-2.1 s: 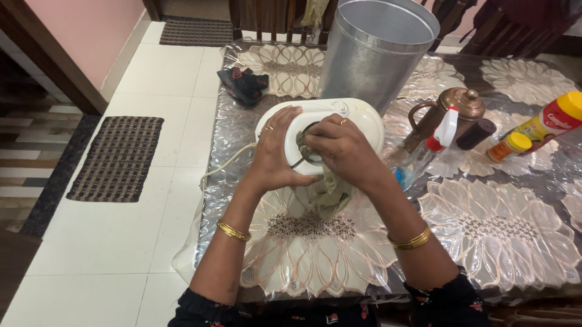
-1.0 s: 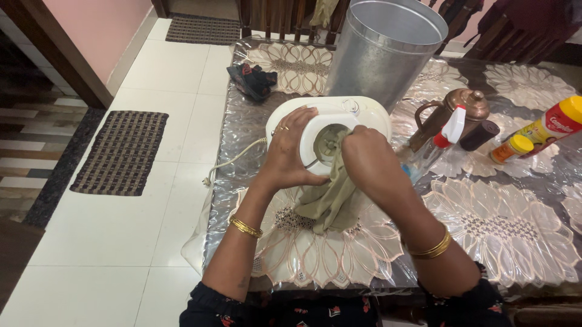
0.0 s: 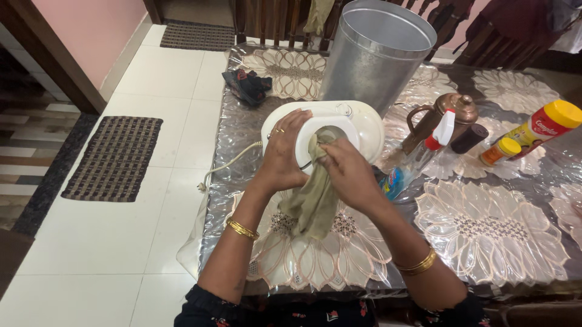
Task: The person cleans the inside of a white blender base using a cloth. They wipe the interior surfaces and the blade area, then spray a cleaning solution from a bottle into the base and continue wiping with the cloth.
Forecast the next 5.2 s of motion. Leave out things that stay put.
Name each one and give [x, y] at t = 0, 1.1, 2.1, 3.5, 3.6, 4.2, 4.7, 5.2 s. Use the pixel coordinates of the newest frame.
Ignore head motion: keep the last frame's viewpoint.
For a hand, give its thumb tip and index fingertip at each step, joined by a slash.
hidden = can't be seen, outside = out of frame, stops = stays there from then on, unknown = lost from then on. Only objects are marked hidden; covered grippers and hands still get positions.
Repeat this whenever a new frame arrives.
olive green cloth: [314, 195] [323, 215] [335, 223] [326, 207] [328, 206] [324, 209] stops
right hand: [321, 158]/[319, 152] [332, 172]/[352, 152] [358, 204]/[360, 186] [360, 145]/[357, 157] [369, 145]/[356, 155] [330, 156]/[331, 146] [341, 153]/[346, 148] [338, 158]/[335, 144]

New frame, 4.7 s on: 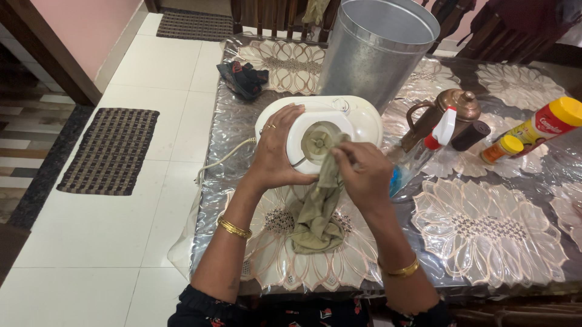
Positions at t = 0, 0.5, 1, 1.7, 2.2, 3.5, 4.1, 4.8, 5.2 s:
olive green cloth: [319, 207] [318, 212] [314, 215] [312, 217] [315, 215] [317, 212] [321, 203] [317, 210] [315, 208]
right hand: [336, 151]/[341, 146] [332, 156]/[330, 142] [323, 153]/[323, 137] [319, 147]/[317, 135] [321, 149]/[323, 142] [327, 146]/[318, 137] [356, 138]/[366, 126] [329, 138]/[327, 133] [312, 142]/[324, 123]

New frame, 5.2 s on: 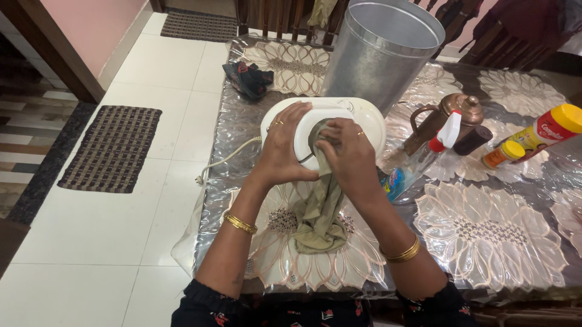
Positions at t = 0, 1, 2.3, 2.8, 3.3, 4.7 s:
right hand: [319, 142]/[332, 124] [315, 147]/[318, 134] [340, 143]/[342, 136] [328, 145]/[335, 139] [369, 134]/[371, 130] [321, 148]/[331, 152]

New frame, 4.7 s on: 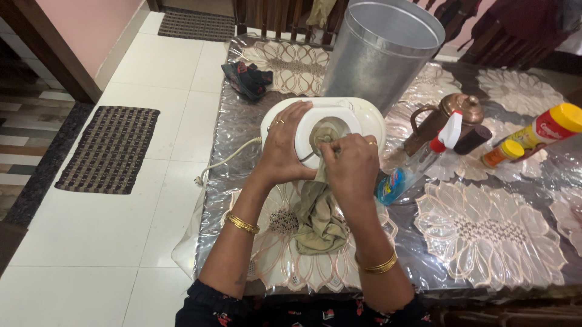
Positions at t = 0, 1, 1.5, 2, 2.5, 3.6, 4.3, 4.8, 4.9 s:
olive green cloth: [319, 216] [331, 208] [326, 218] [327, 216] [331, 210] [328, 210] [330, 211] [330, 203] [329, 205]
right hand: [322, 147]/[332, 151] [360, 136]/[358, 125] [336, 156]/[332, 133] [332, 150]/[322, 138] [345, 137]/[348, 127] [331, 147]/[319, 141] [336, 142]/[327, 127] [331, 142]/[323, 136] [323, 140]/[321, 131]

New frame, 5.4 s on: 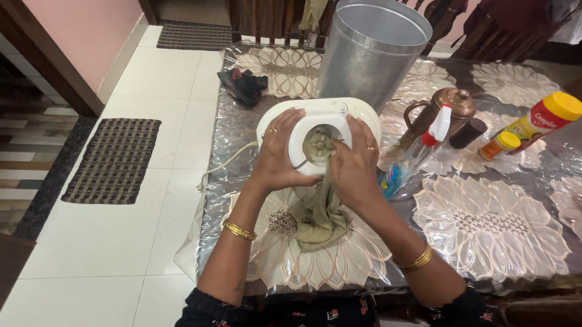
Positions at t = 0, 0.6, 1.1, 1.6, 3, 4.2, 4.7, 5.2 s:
right hand: [335, 157]/[333, 141] [325, 150]/[318, 143] [331, 164]/[335, 147] [322, 159]/[317, 154] [329, 169]/[336, 152] [317, 189]/[319, 156] [318, 178]/[323, 168] [311, 156]/[321, 157]

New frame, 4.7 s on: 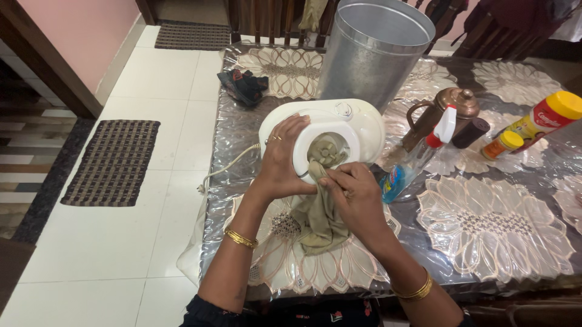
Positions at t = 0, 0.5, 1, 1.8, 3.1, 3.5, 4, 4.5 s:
olive green cloth: [319, 213] [316, 209] [310, 203] [317, 208] [311, 204] [332, 208] [345, 223] [342, 214]
left hand: [324, 183]/[309, 120] [316, 183]/[308, 120] [320, 175]/[306, 115] [320, 180]/[307, 117] [324, 179]/[310, 128] [321, 182]/[307, 119] [322, 172]/[304, 107] [323, 174]/[304, 107]
right hand: [323, 181]/[327, 170] [315, 159]/[325, 159] [317, 140]/[324, 134] [313, 150]/[317, 145] [325, 170]/[328, 173] [368, 166]/[358, 166] [396, 185]/[389, 183] [388, 161]/[390, 156]

